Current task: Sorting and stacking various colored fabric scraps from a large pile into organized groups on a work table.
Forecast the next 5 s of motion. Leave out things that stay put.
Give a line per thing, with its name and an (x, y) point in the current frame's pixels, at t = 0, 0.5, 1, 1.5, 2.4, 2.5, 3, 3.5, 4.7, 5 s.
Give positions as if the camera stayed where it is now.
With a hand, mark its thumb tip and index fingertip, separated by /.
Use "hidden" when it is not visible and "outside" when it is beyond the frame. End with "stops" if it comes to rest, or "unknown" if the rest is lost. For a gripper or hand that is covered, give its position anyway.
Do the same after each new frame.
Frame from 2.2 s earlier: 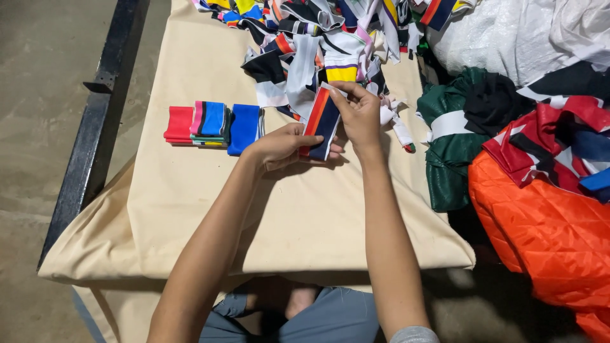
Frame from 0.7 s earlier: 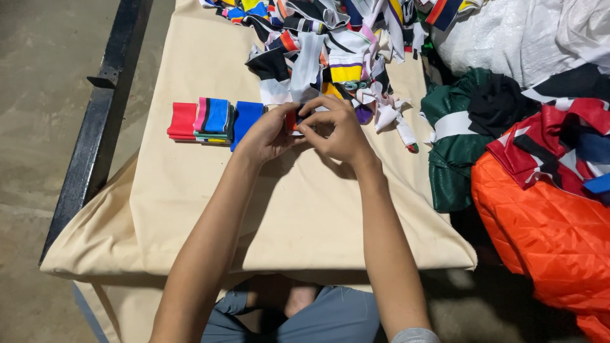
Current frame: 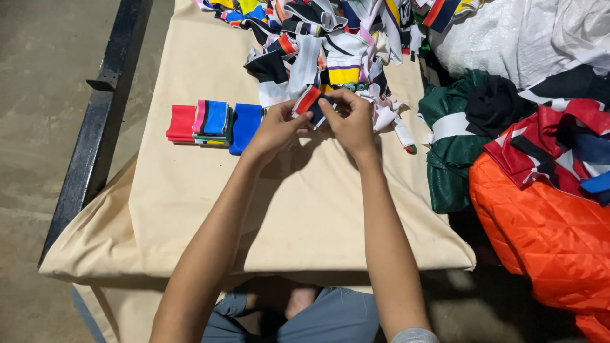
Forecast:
navy scrap with orange-red stripe: (312, 105) (314, 101) (251, 109) (153, 117) (172, 127) (173, 127) (170, 127) (171, 120) stops
left hand: (315, 115)/(315, 103) (315, 104)/(314, 100) (242, 116)/(239, 110) (143, 126)/(136, 121) (164, 137)/(148, 130) (170, 140)/(153, 134) (168, 141)/(146, 125) (167, 140)/(119, 104) (312, 109)/(302, 106) (298, 117)/(297, 87)
right hand: (318, 101)/(321, 95) (320, 97)/(322, 93) (258, 107)/(261, 95) (154, 103)/(150, 100) (178, 118)/(177, 109) (178, 119)/(178, 110) (171, 119)/(174, 111) (198, 91)/(201, 88) (318, 102)/(322, 86) (316, 100)/(319, 97)

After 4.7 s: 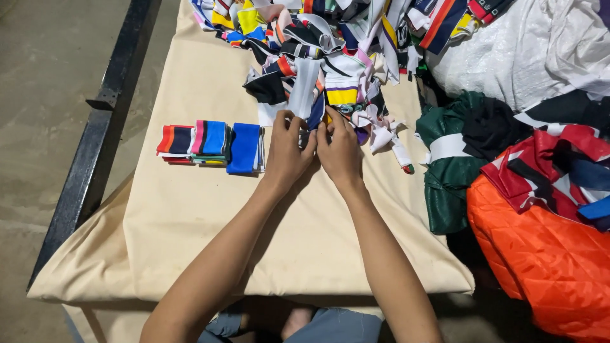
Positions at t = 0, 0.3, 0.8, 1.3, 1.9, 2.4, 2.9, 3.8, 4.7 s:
black strip with white stripe and pale back: (304, 89) (306, 94) (312, 116) (302, 130) (314, 150) (318, 160) (319, 173) (307, 139) (309, 141)
yellow scrap with purple and white trim: hidden hidden hidden (293, 97) (309, 121) (314, 120) (308, 134) (330, 128) (329, 112)
left hand: (316, 131)/(306, 128) (302, 138)/(302, 110) (317, 149)/(314, 151) (302, 119)/(307, 124) (314, 144)/(318, 148) (305, 122)/(306, 137) (309, 123)/(301, 107) (294, 119)/(298, 118) (306, 139)/(313, 147)
right hand: (323, 125)/(326, 109) (320, 122)/(323, 119) (318, 117)/(314, 125) (306, 143)/(306, 153) (313, 116)/(311, 117) (321, 113)/(317, 123) (318, 124)/(315, 135) (340, 111)/(341, 106) (329, 120)/(331, 134)

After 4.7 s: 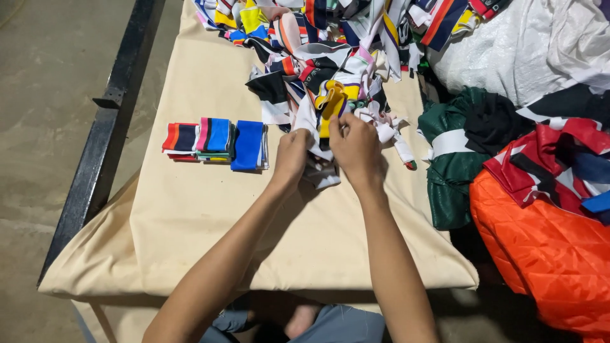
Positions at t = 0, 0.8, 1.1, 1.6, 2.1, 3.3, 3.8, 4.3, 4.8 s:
black strip with white stripe and pale back: (311, 138) (324, 117) (323, 134) (320, 134) (333, 125) (312, 113) (316, 119) (328, 113) (317, 111)
left hand: (308, 136)/(315, 143) (318, 117)/(319, 124) (310, 119)/(318, 119) (319, 119)/(325, 105) (329, 129)/(334, 129) (313, 129)/(300, 84) (321, 121)/(286, 84) (335, 133)/(338, 125) (295, 105)/(301, 90)
right hand: (331, 116)/(333, 130) (334, 108)/(337, 107) (341, 119)/(336, 112) (321, 124)/(321, 121) (354, 102)/(354, 101) (325, 117)/(325, 132) (327, 112)/(324, 122) (356, 99)/(344, 92) (324, 114)/(321, 122)

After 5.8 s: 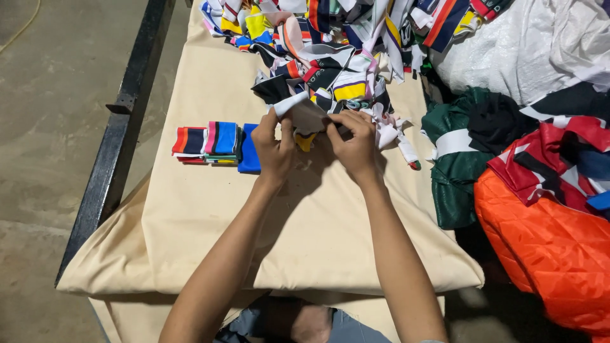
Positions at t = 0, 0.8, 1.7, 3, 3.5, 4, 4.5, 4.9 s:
black strip with white stripe and pale back: (303, 112) (312, 116) (322, 114) (319, 116) (314, 120) (333, 109) (323, 111) (314, 136)
left hand: (281, 115)/(291, 116) (338, 127)/(320, 117) (308, 118)/(306, 107) (318, 139)/(315, 110) (318, 147)/(321, 117) (304, 131)/(316, 119) (263, 116)/(273, 111) (225, 151)/(240, 140)
right hand: (328, 122)/(324, 121) (336, 111)/(336, 103) (359, 102)/(367, 88) (324, 120)/(322, 110) (334, 112)/(328, 97) (369, 99)/(372, 73) (399, 97)/(393, 85) (413, 99)/(402, 88)

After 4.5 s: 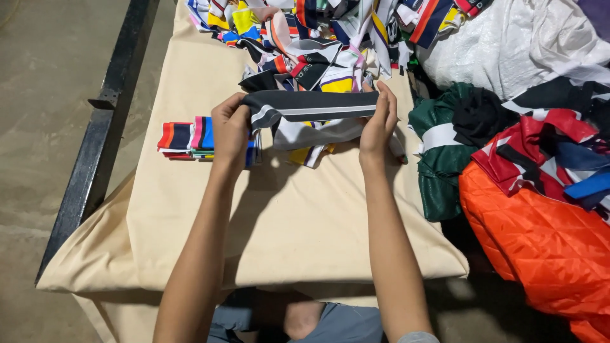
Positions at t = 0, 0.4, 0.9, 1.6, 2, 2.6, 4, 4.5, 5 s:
black strip with white stripe and pale back: (311, 107) (303, 131) (302, 160) (291, 182) (291, 171) (291, 165) (291, 167) (278, 167) (275, 164)
left hand: (251, 112)/(261, 107) (213, 147)/(228, 135) (210, 172)/(224, 177) (216, 193)/(211, 197) (201, 173)/(206, 185) (200, 178)/(208, 177) (203, 185)/(196, 165) (268, 163)/(261, 140) (272, 164)/(270, 138)
right hand: (385, 92)/(380, 81) (399, 94)/(388, 84) (397, 125)/(391, 120) (376, 153)/(385, 152) (381, 139)/(379, 142) (381, 137)/(378, 138) (377, 137)/(390, 136) (286, 146)/(297, 139) (272, 154)/(280, 152)

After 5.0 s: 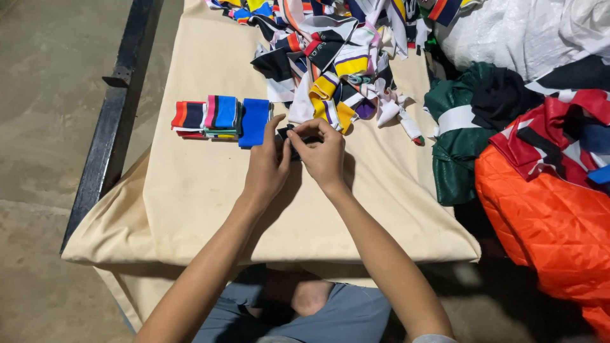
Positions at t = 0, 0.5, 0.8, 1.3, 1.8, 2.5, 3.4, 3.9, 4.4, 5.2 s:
black strip with white stripe and pale back: (291, 142) (291, 141) (291, 137) (288, 118) (277, 109) (305, 110) (312, 107) (303, 106) (308, 108) (311, 111)
left hand: (288, 142)/(286, 115) (287, 136)/(281, 113) (269, 129)/(269, 107) (262, 103)/(265, 83) (233, 87)/(233, 69) (253, 96)/(264, 91) (271, 110)/(270, 95) (266, 103)/(257, 85) (269, 106)/(272, 97) (275, 105)/(281, 100)
right hand: (288, 132)/(296, 130) (288, 135)/(290, 131) (311, 122)/(314, 118) (311, 113)/(307, 109) (310, 120)/(303, 115) (342, 108)/(349, 105) (352, 110)/(355, 98) (351, 110)/(353, 100) (350, 113)/(352, 110) (346, 114)/(351, 105)

